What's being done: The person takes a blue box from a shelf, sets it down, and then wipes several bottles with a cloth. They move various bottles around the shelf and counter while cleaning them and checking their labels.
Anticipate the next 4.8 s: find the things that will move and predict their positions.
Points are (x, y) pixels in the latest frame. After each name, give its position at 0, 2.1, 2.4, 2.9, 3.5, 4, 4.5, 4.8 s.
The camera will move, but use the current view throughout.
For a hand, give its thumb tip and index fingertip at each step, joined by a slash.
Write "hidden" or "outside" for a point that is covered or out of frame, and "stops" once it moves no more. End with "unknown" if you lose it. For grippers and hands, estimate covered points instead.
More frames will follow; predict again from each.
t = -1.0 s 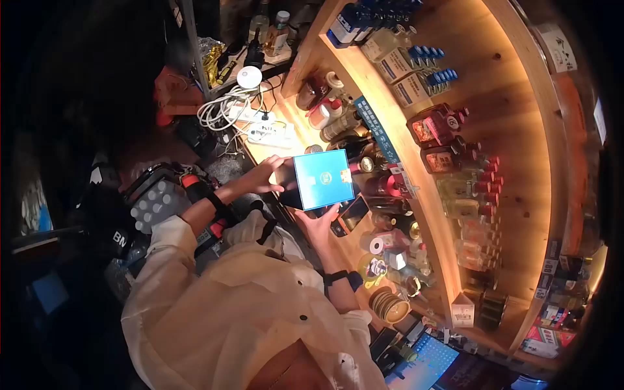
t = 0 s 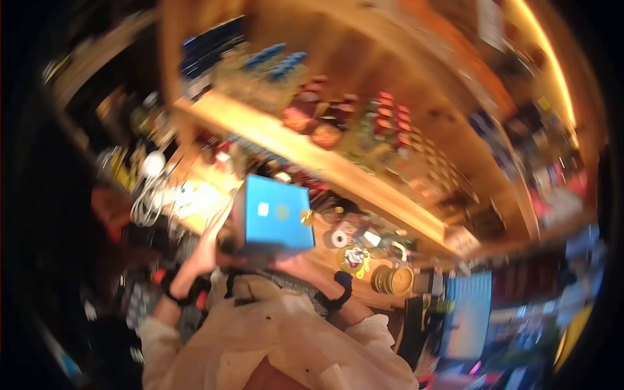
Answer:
blue box: (273, 220) (533, 149) (532, 143) (531, 137) (549, 140) (553, 125) stops
left hand: (245, 260)/(232, 204) (576, 120)/(561, 112) (570, 123)/(577, 106) (558, 132)/(583, 112) (545, 138)/(572, 111) (521, 207)/(554, 193) (406, 254)/(409, 218) (335, 264)/(340, 244)
right hand: (268, 265)/(271, 243) (549, 168)/(581, 177) (521, 165)/(555, 153) (522, 154)/(548, 140) (531, 148)/(545, 141) (521, 181)/(539, 174) (534, 134)/(554, 119) (534, 81)/(556, 87)

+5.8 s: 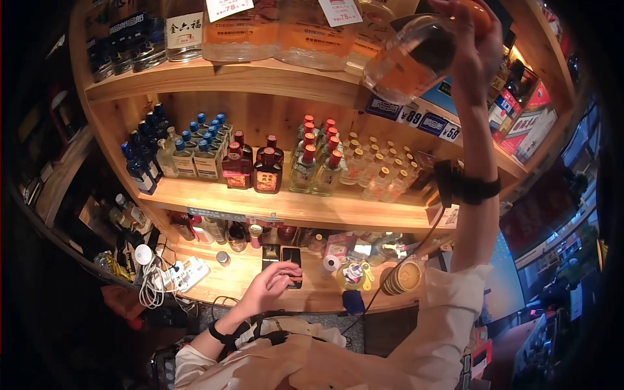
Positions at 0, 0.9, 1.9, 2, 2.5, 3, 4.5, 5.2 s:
clear bottle with orange cap: (417, 57) (363, 278) (327, 307) (327, 305) (333, 305) (336, 305) (332, 278) (346, 285)
dark blue cloth: (353, 301) (353, 301) (347, 301) (348, 300) (361, 303) (369, 308) (374, 315) (368, 309)
left hand: (290, 278)/(297, 266) (374, 309)/(361, 259) (350, 329)/(329, 299) (350, 326)/(327, 297) (355, 325)/(332, 297) (360, 331)/(339, 295) (368, 317)/(345, 277) (373, 323)/(349, 284)
right hand: (464, 5)/outside (403, 255)/(383, 231) (348, 303)/(351, 290) (352, 300)/(352, 290) (362, 302)/(364, 287) (369, 306)/(366, 295) (369, 318)/(377, 301) (359, 312)/(357, 295)

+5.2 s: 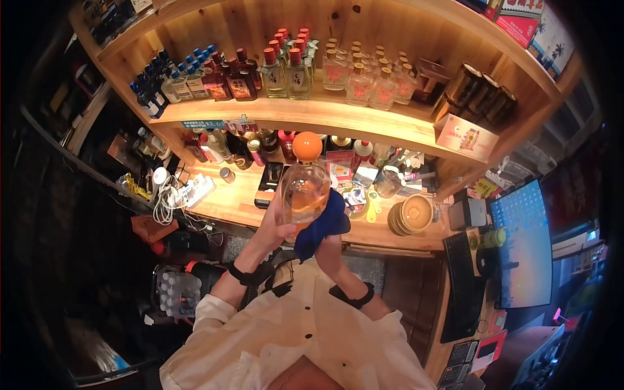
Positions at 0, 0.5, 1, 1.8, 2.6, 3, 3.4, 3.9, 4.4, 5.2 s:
clear bottle with orange cap: (304, 189) (292, 199) (292, 210) (304, 205) (313, 202) (322, 219) (319, 222) (316, 229) (293, 224) (270, 242)
dark blue cloth: (326, 224) (321, 219) (327, 227) (332, 226) (332, 225) (351, 207) (347, 220) (336, 226) (352, 233) (347, 232)
left hand: (296, 227)/(298, 183) (287, 222)/(296, 192) (279, 237)/(294, 199) (305, 238)/(293, 187) (320, 229)/(299, 184) (333, 246)/(313, 200) (324, 247)/(311, 203) (321, 255)/(314, 206) (288, 244)/(285, 210) (268, 252)/(265, 234)
right hand: (309, 223)/(314, 203) (313, 219)/(326, 189) (312, 224)/(325, 195) (329, 214)/(306, 210) (324, 223)/(337, 193) (335, 210)/(345, 176) (331, 216)/(338, 192) (330, 223)/(326, 208) (344, 234)/(352, 227) (345, 244)/(350, 219)

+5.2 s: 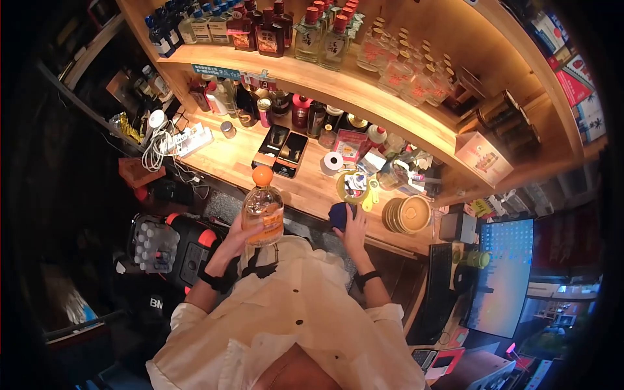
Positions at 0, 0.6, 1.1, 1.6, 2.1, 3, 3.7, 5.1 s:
clear bottle with orange cap: (262, 212) (301, 203) (306, 179) (306, 163) (317, 167) stops
clear bottle with orange cap: outside outside outside outside outside outside hidden (290, 195)
left hand: (261, 225)/(260, 203) (302, 226)/(295, 187) (265, 207)/(260, 187) (267, 186)/(269, 173) outside unknown
right hand: (337, 228)/(349, 204) (310, 186)/(324, 185) (308, 177)/(316, 168) (310, 164)/(318, 153) (319, 180)/(335, 170) (352, 229)/(357, 221) (352, 220)/(353, 212) (326, 212)/(310, 206)

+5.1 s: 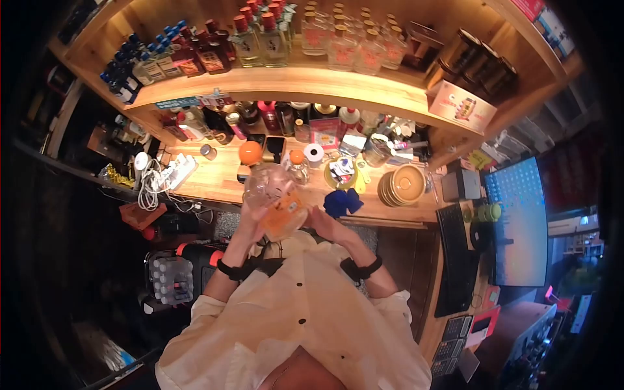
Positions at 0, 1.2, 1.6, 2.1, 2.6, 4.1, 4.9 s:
clear bottle with orange cap: (273, 198) (284, 213) (282, 212) (283, 212) (274, 188) (281, 195) (264, 197)
dark blue cloth: (342, 203) (302, 200) (303, 199) (306, 204) (300, 205) (317, 208) (306, 213)
left hand: (271, 211)/(271, 179) (303, 235)/(279, 186) (298, 238)/(276, 186) (299, 239)/(279, 183) (295, 212)/(263, 168) (285, 207)/(274, 174) (266, 208)/(263, 176)
right hand: (310, 206)/(295, 203) (305, 206)/(297, 191) (305, 205)/(297, 189) (306, 205)/(301, 185) (294, 227)/(296, 201) (309, 211)/(317, 191) (298, 217)/(299, 194)

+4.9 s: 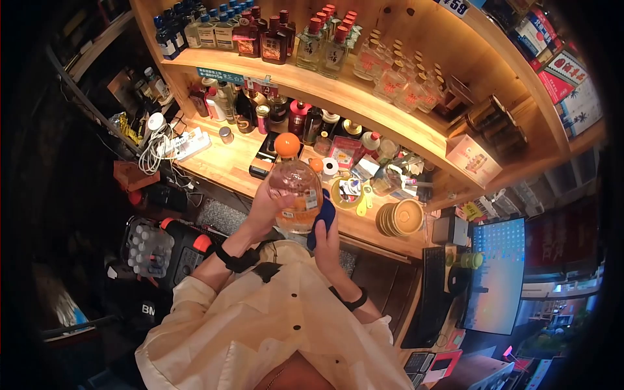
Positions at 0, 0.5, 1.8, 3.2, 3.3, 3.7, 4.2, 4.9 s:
clear bottle with orange cap: (294, 191) (319, 196) (302, 197) (314, 214) (312, 214) (312, 212) (312, 214) (262, 200)
dark blue cloth: (324, 217) (320, 236) (329, 192) (336, 191) (336, 184) (329, 172) (329, 185) (347, 221)
left hand: (297, 201)/(296, 171) (319, 217)/(310, 162) (306, 217)/(309, 179) (315, 225)/(321, 189) (310, 224)/(323, 191) (315, 230)/(324, 191) (320, 240)/(323, 193) (265, 206)/(262, 185)
right hand: (320, 218)/(324, 198) (335, 210)/(314, 199) (324, 207)/(329, 177) (331, 184)/(335, 161) (327, 180)/(334, 156) (320, 176)/(330, 161) (318, 182)/(324, 175) (350, 218)/(357, 215)

